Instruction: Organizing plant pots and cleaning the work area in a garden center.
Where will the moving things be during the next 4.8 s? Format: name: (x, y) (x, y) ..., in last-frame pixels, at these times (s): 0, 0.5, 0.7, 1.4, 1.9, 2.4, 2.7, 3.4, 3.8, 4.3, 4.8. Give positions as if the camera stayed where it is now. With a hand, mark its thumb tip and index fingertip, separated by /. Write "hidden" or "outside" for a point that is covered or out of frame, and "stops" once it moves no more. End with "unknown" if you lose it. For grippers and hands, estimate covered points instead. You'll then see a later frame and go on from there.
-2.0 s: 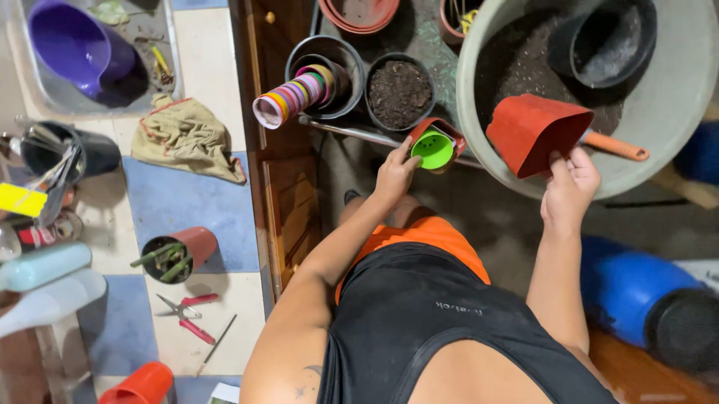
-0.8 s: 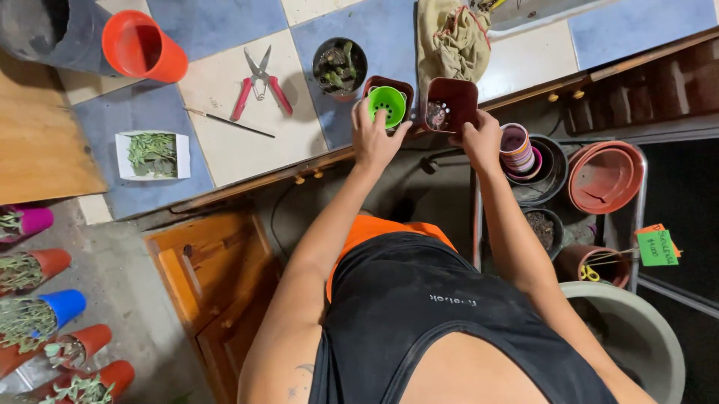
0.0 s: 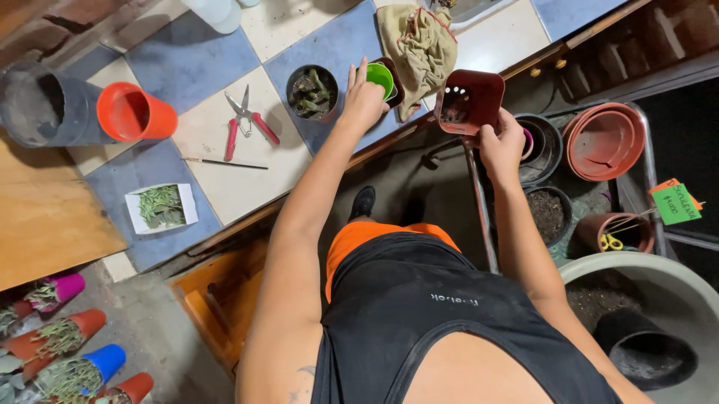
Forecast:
large red square pot: (470, 102) (433, 66) (390, 64) (382, 78) stops
red square pot: (388, 81) (365, 91) (365, 91) hidden hidden hidden hidden hidden hidden hidden hidden
small green pot: (380, 80) (362, 18) (350, 12) (426, 108) (448, 114) (482, 154) (464, 153) (466, 166) (502, 183) (564, 186) (608, 201)
small lilac square pot: hidden (375, 46) (364, 41) (452, 121) (520, 192) (566, 231) (601, 229) (623, 168) (619, 145) stops
stack of small multicolored pots: (526, 144) (526, 144) (526, 144) (526, 144) (526, 144) (526, 144) (526, 144) (526, 144) (526, 144) (526, 144) (516, 132)
left hand: (391, 109)/(376, 111) (365, 42)/(361, 56) (355, 39)/(337, 50) (424, 137)/(425, 132) (442, 139)/(440, 133) (465, 172)/(471, 171) (448, 176)/(459, 175) (454, 188)/(463, 185) (484, 202)/(489, 199) (501, 179)/(476, 145) (529, 152)/(499, 127)
right hand: (488, 131)/(476, 110) (460, 100)/(445, 83) (418, 84)/(405, 77) (421, 155)/(473, 105) (479, 198)/(546, 178) (527, 228)/(599, 233) (565, 221)/(627, 237) (600, 167)/(649, 178) (548, 165)/(577, 141) (525, 200)/(565, 176) (569, 205)/(651, 200)

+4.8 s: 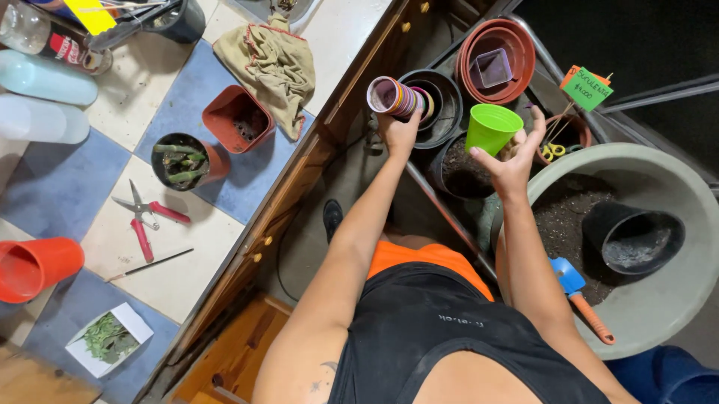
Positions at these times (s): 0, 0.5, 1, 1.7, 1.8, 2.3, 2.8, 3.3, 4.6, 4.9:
large red square pot: (237, 119) (237, 119) (237, 119) (237, 119) (237, 119) (237, 119) (237, 119) (242, 118) (508, 21) (513, 21)
small green pot: (492, 129) (484, 108) (468, 96) (423, 99) stops
small lilac square pot: (492, 70) (492, 70) (492, 70) (492, 70) (492, 70) (492, 70) (492, 70) (492, 70) (495, 74) (542, 64)
stack of small multicolored pots: (397, 99) (385, 89) (381, 81) (349, 61) (368, 66) (416, 108) (403, 112) stops
left hand: (421, 110)/(383, 100) (413, 100)/(368, 84) (409, 90)/(367, 80) (384, 75)/(331, 66) (402, 80)/(359, 69) (426, 122)/(400, 90) (299, 138)/(282, 124) (252, 149)/(259, 138) (510, 50)/(515, 46) (502, 60)/(522, 36)
right hand: (466, 148)/(533, 107) (469, 128)/(514, 89) (449, 116)/(490, 80) (414, 130)/(444, 79) (417, 132)/(452, 80) (427, 138)/(461, 89) (407, 134)/(428, 91) (429, 123)/(428, 83) (488, 91)/(488, 88) (546, 86)/(536, 87)

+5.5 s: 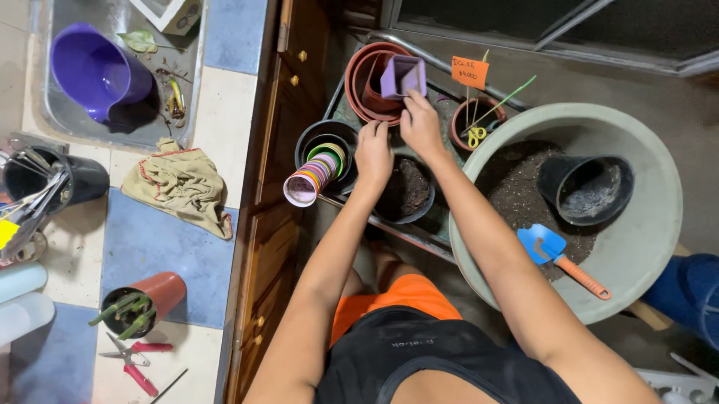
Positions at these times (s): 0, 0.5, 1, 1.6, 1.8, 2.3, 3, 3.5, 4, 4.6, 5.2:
yellow-handled scissors: (476, 137) hidden hidden (477, 123) (449, 162) (355, 250) (97, 292) (21, 204) (19, 220) stops
red-handled pruning shears: (133, 358) (133, 358) (133, 358) (133, 358) (133, 358) (133, 358) (133, 358) (133, 358) (141, 357) (141, 373) outside
left hand: (386, 137)/(387, 123) (400, 219)/(399, 214) (383, 219)/(383, 215) (375, 230)/(377, 227) (402, 219)/(404, 205) (345, 225)/(360, 227) (182, 344)/(171, 322) (191, 384)/(195, 372) (159, 370)/(140, 388) (157, 390)/(148, 394) outside
right hand: (404, 109)/(402, 96) (470, 143)/(473, 132) (478, 118)/(481, 112) (487, 115)/(468, 117) (470, 176)/(442, 150) (366, 264)/(353, 242) (115, 288)/(102, 277) (32, 195)/outside (150, 322)/(158, 305) (160, 364)/(156, 341) outside

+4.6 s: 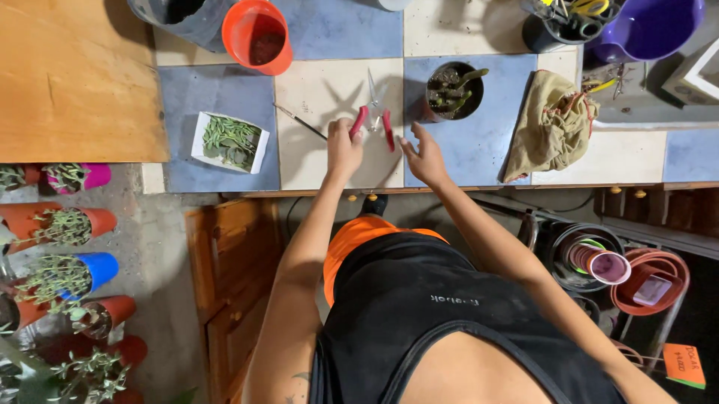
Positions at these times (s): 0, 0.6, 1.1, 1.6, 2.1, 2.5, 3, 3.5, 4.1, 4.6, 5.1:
red-handled pruning shears: (374, 114) (360, 119) (361, 111) (371, 109) (345, 97) (361, 108) (364, 101) (362, 103) (423, 111) (599, 13) (580, 5)
thin black paintbrush: (300, 121) (300, 121) (300, 121) (300, 121) (300, 121) (300, 121) (300, 121) (300, 121) (300, 121) (300, 121) (313, 129)
left hand: (359, 135)/(353, 126) (339, 102)/(387, 99) (348, 94)/(374, 101) (367, 121)/(389, 97) (327, 94)/(361, 84) (340, 90)/(380, 94) (345, 83)/(386, 88) (340, 88)/(379, 89) (401, 123)/(416, 101) (308, 168)/(301, 164) (326, 128)/(319, 142)
right hand: (401, 140)/(413, 125) (384, 121)/(378, 124) (382, 140)/(403, 118) (375, 141)/(372, 140) (387, 163)/(385, 161) (387, 160)/(386, 155) (388, 149)/(384, 146) (391, 144)/(389, 147) (404, 158)/(426, 121) (597, 20)/(620, 10) (568, 12)/outside

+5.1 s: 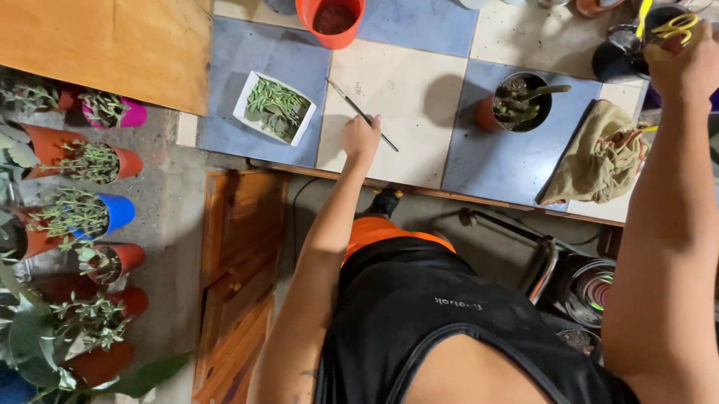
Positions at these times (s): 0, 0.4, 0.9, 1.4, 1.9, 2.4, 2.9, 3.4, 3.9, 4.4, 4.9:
red-handled pruning shears: (667, 45) (667, 74) stops
thin black paintbrush: (362, 113) (407, 92) outside (694, 5) hidden hidden hidden hidden hidden hidden hidden
beige cloth: (598, 155) (598, 155) (598, 155) (598, 155) (598, 155) (646, 175) (497, 127) (443, 126) (641, 148) (407, 69) (508, 83)
pot with cactus cuttings: (517, 103) (517, 103) (517, 103) (517, 103) (517, 103) (536, 111) (429, 87) (351, 124) (416, 120) (405, 139) (429, 125)
left hand: (379, 115)/(368, 128) (402, 124)/(403, 127) (495, 161)/(488, 143) (411, 154)/(412, 157) (471, 134)/(458, 144) (498, 113)/(487, 125) (395, 110)/(393, 116) (316, 156)/(315, 156) (375, 152)/(376, 154) (370, 177)/(372, 192) (395, 161)/(397, 169)
right hand: (654, 49)/(682, 38) (656, 119)/(646, 117) outside (666, 19)/(681, 24) (718, 140)/(717, 139) (638, 175)/(662, 152) (483, 143)/(497, 112) (426, 129)/(432, 105) (630, 151)/(638, 131) (386, 78)/(385, 47) (506, 85)/(512, 65)

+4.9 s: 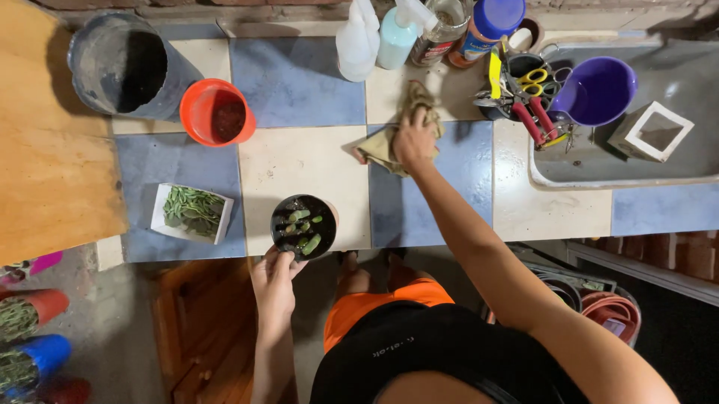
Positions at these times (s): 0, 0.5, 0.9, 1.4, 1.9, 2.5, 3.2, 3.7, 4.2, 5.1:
beige cloth: (402, 135) (373, 109) (417, 139) (419, 130) (426, 107) (551, 165) (538, 177) (510, 209) (444, 285) (148, 220)
pot with cactus cuttings: (304, 227) (320, 213) (330, 209) (331, 210) (338, 208) (323, 207) (354, 220) (463, 180) (440, 178) (440, 178)
white box of succulent leaves: (192, 212) (192, 212) (192, 212) (192, 212) (192, 212) (192, 212) (192, 212) (192, 212) (192, 212) (119, 296)
left hand: (293, 253)/(297, 260) (306, 238)/(310, 240) (315, 234)/(320, 234) (316, 236)/(318, 230) (323, 231)/(326, 227) (310, 228)/(314, 227) (340, 242)/(341, 238) (448, 188)/(445, 196) (224, 239)/(210, 247) (100, 332)/(99, 320)
right hand: (405, 133)/(407, 113) (380, 92)/(379, 83) (416, 124)/(428, 116) (435, 118)/(446, 112) (440, 92)/(451, 89) (548, 156)/(553, 147) (527, 183)/(535, 160) unknown

